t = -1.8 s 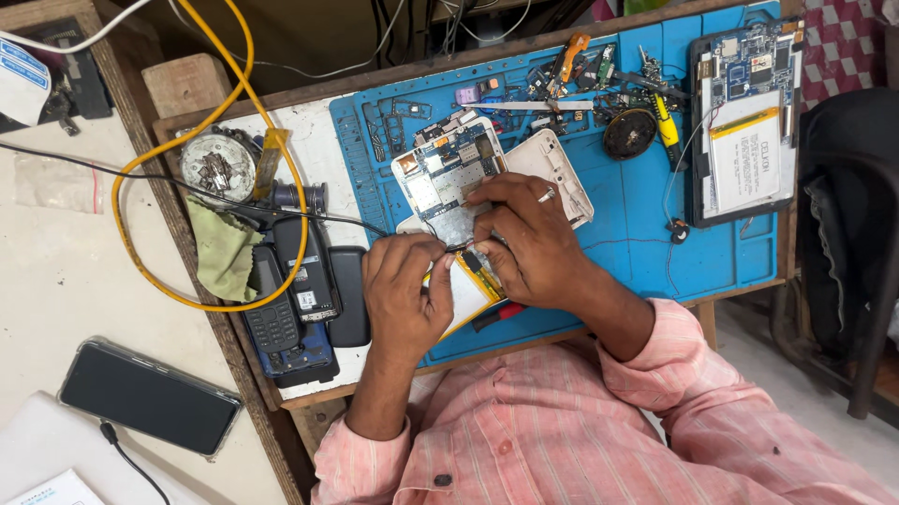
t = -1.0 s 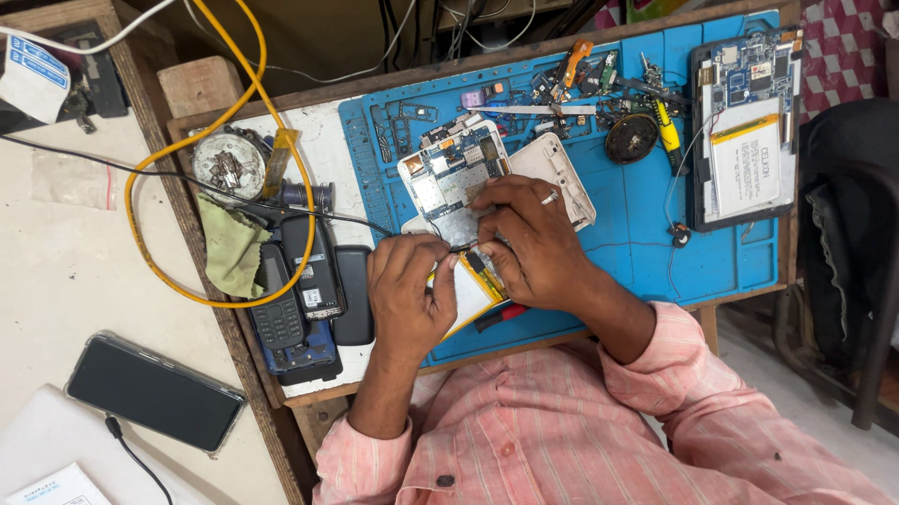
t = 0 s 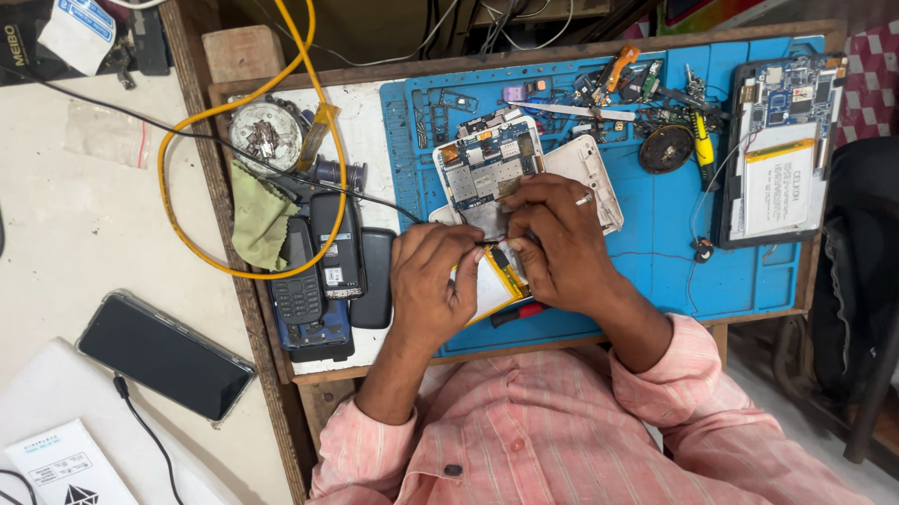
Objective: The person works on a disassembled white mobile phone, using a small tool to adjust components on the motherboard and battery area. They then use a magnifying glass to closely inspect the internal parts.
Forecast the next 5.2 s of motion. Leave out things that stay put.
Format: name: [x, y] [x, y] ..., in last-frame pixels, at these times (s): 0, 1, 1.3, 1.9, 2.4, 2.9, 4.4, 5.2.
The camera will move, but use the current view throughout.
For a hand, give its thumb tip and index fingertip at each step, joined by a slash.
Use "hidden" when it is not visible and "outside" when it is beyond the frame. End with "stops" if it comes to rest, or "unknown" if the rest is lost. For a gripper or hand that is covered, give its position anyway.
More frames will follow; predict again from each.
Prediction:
left hand: [476, 248]/[475, 245] [474, 251]/[479, 246] [473, 252]/[476, 253] [475, 253]/[479, 252] [474, 252]/[478, 251] [469, 249]/[469, 250] [473, 249]/[470, 249] [494, 259]/[487, 262]

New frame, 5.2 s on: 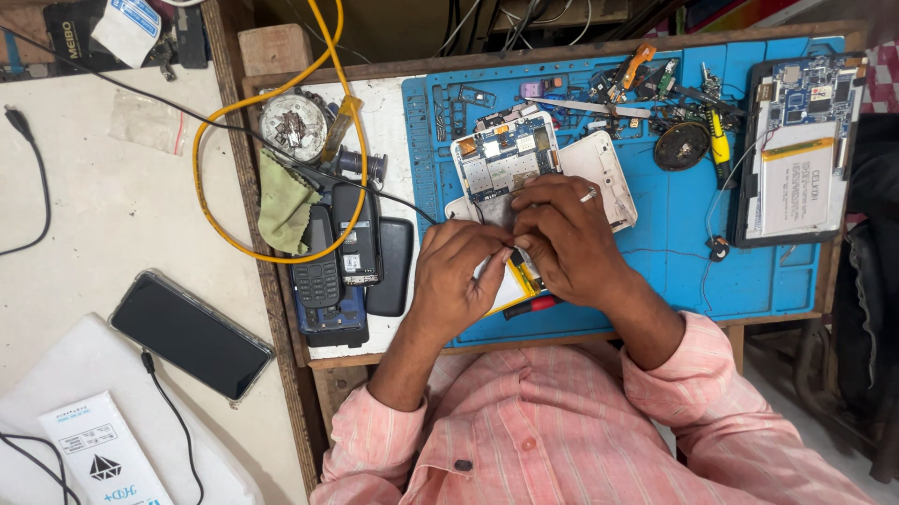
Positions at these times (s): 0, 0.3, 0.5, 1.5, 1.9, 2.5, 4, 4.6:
thin black power cable: [246, 130] [245, 125] [246, 125] [246, 124] [247, 126] [247, 128] [297, 141] [332, 100]
left hand: [508, 250]/[501, 252] [504, 247]/[501, 247] [501, 246]/[502, 244] [499, 246]/[496, 246] [502, 248]/[498, 248] [508, 251]/[501, 251] [512, 248]/[506, 241] [528, 228]/[521, 223]
right hand: [516, 238]/[521, 230] [513, 240]/[517, 229] [518, 243]/[518, 223] [509, 249]/[510, 235] [512, 244]/[520, 237] [515, 244]/[522, 237] [526, 230]/[522, 232] [572, 207]/[564, 204]

